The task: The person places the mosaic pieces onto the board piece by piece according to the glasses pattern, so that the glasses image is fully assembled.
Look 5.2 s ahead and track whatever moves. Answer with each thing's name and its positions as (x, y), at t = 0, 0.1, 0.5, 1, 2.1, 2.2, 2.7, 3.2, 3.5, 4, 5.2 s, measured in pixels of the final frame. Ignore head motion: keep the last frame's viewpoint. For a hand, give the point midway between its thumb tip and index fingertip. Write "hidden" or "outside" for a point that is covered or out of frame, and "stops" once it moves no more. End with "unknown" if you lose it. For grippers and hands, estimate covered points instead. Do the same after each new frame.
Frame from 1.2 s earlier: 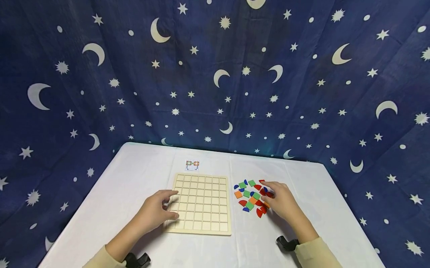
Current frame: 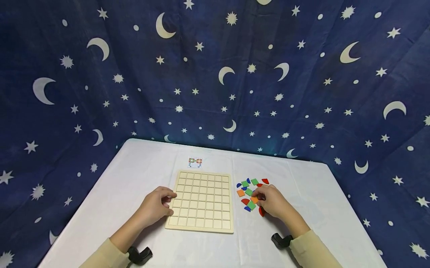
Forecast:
orange square tile: (255, 199) (255, 200) (254, 199) (250, 192) (219, 184) stops
right hand: (257, 203) (256, 202) (256, 201) (252, 195) (220, 186) (219, 186) (220, 185) (225, 183) (246, 183) (267, 188) (265, 194)

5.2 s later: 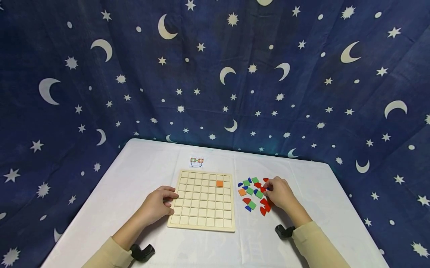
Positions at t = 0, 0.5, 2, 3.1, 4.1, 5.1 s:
red quarter-circle tile: (266, 187) (263, 186) (226, 183) stops
orange square tile: (242, 192) (242, 192) hidden (242, 192) (230, 191) (227, 191)
right hand: (266, 193) (264, 190) (227, 186) (244, 192) (232, 193) (232, 191)

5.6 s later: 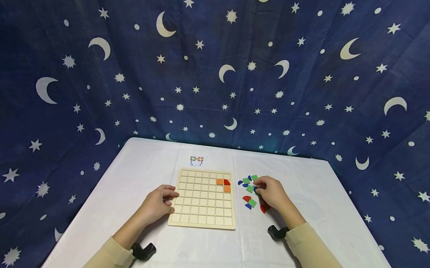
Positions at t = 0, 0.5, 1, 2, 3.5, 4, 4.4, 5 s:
red quarter-circle tile: (264, 199) (264, 199) (262, 199) (233, 195) (227, 196) stops
orange square tile: (272, 199) (272, 199) (272, 199) (272, 199) hidden (269, 199) (271, 198) (264, 196)
right hand: (257, 189) (266, 200) (263, 202) (235, 195) (245, 195) (269, 201) (272, 202) (264, 199)

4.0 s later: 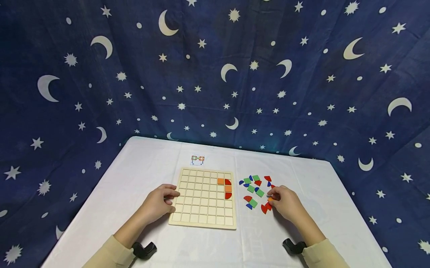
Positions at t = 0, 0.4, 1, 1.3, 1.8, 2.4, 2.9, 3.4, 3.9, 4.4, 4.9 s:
orange square tile: (271, 199) (272, 199) (265, 196) (246, 194) (223, 194) stops
right hand: (270, 201) (273, 202) (265, 200) (246, 197) (224, 196) (220, 197) (219, 197) (234, 195) (264, 197) (272, 183) (269, 181)

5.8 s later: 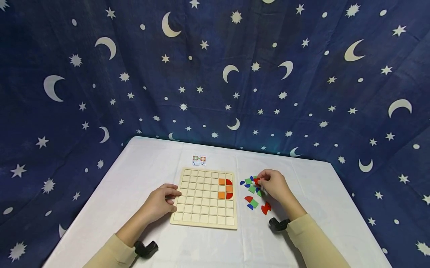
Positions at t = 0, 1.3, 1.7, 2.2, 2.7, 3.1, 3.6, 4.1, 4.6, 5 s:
red quarter-circle tile: (257, 180) (214, 194) stops
orange square tile: (277, 194) (277, 194) (277, 194) (277, 194) (277, 194) (277, 194) (277, 194) (273, 195) (254, 190) (228, 185)
right hand: (260, 181) (216, 194) (216, 196) (230, 194) (257, 195) (269, 195) (282, 197) (275, 198) (256, 193) (229, 188)

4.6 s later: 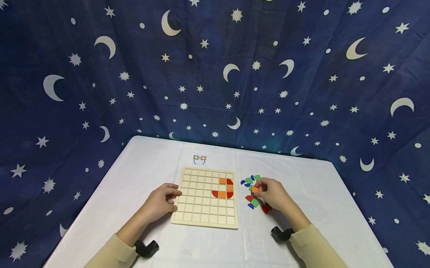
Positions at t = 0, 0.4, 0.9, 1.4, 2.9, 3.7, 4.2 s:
orange square tile: (255, 190) (228, 185) (216, 185) stops
red quarter-circle tile: (260, 183) (260, 183) (260, 183) (260, 183) (260, 183) (241, 181) (220, 179)
right hand: (256, 192) (229, 188) (216, 188) (216, 188) (264, 186) (244, 183) (223, 180)

